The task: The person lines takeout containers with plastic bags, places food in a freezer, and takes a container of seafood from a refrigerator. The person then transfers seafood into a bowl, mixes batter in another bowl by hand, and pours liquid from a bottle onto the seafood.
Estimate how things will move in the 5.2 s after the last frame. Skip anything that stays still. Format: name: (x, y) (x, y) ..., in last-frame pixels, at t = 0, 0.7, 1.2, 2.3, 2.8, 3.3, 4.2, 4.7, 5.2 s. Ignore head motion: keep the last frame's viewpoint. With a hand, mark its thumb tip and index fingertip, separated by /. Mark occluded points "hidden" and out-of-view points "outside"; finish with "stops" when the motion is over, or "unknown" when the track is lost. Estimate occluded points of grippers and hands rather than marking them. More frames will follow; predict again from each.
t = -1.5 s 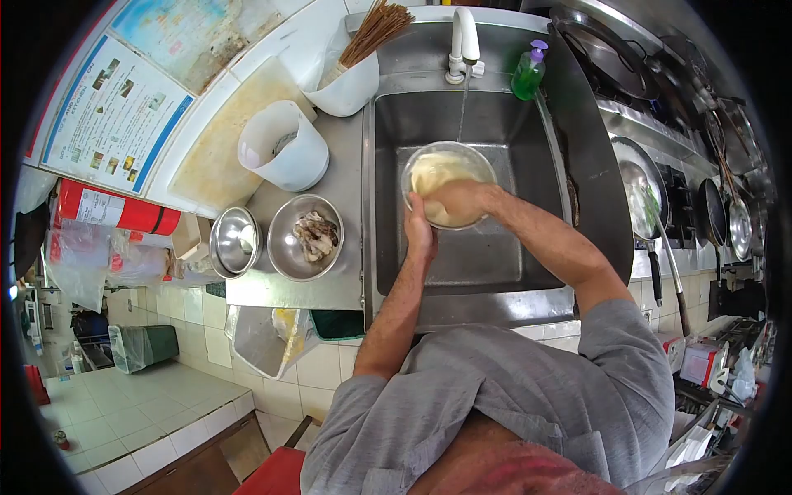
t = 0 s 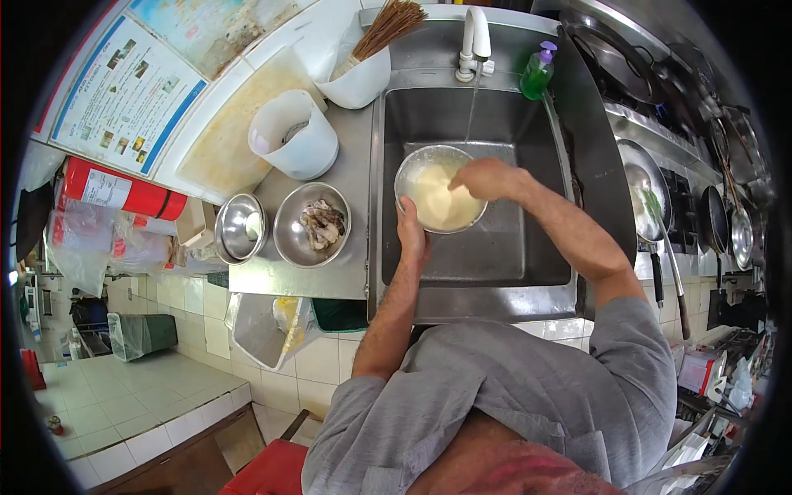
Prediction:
metal bowl of batter: (441, 189) (430, 205) (369, 277) (290, 238) (290, 238) (290, 238) hidden hidden hidden
steel bowl of seafood: (312, 225) (312, 225) (312, 225) (421, 196) (379, 268) (369, 318) outside outside outside
left hand: (402, 196)/(413, 187) (387, 217)/(402, 207) (338, 298)/(352, 282) (399, 224)/(389, 215) (372, 299)/(353, 287) (381, 347)/(363, 348) outside outside outside
right hand: (473, 193)/(460, 194) (466, 84)/(464, 83) (433, 91)/(437, 89) (454, 186)/(447, 178) (479, 63)/(479, 55) (439, 61)/(434, 63) outside outside outside

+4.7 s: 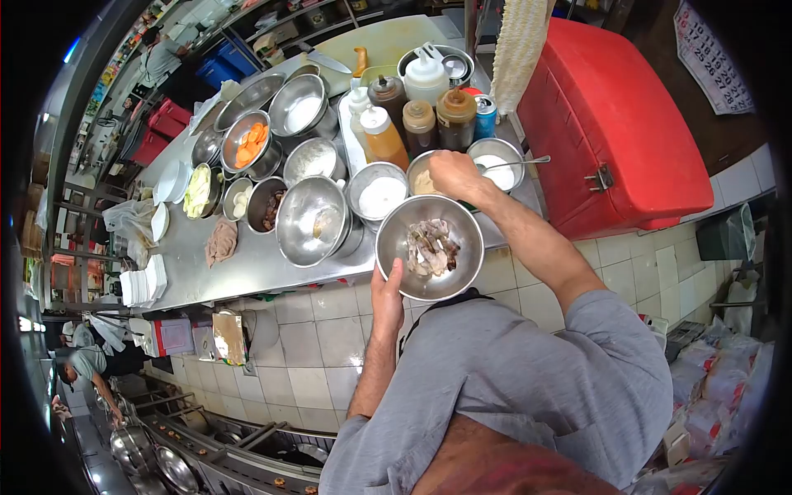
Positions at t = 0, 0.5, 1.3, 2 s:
steel bowl of seafood: (429, 247) (465, 218) (499, 193) (609, 203)
metal seasoning spoon: (512, 163) (514, 162) (538, 167) (538, 167)
left hand: (396, 261)/(395, 248) (432, 228)/(427, 216) (443, 172)/(436, 159) (443, 130)/(408, 115)
right hand: (437, 174)/(438, 173) (496, 179)/(498, 176) (533, 203)/(531, 177) (642, 223)/(643, 196)

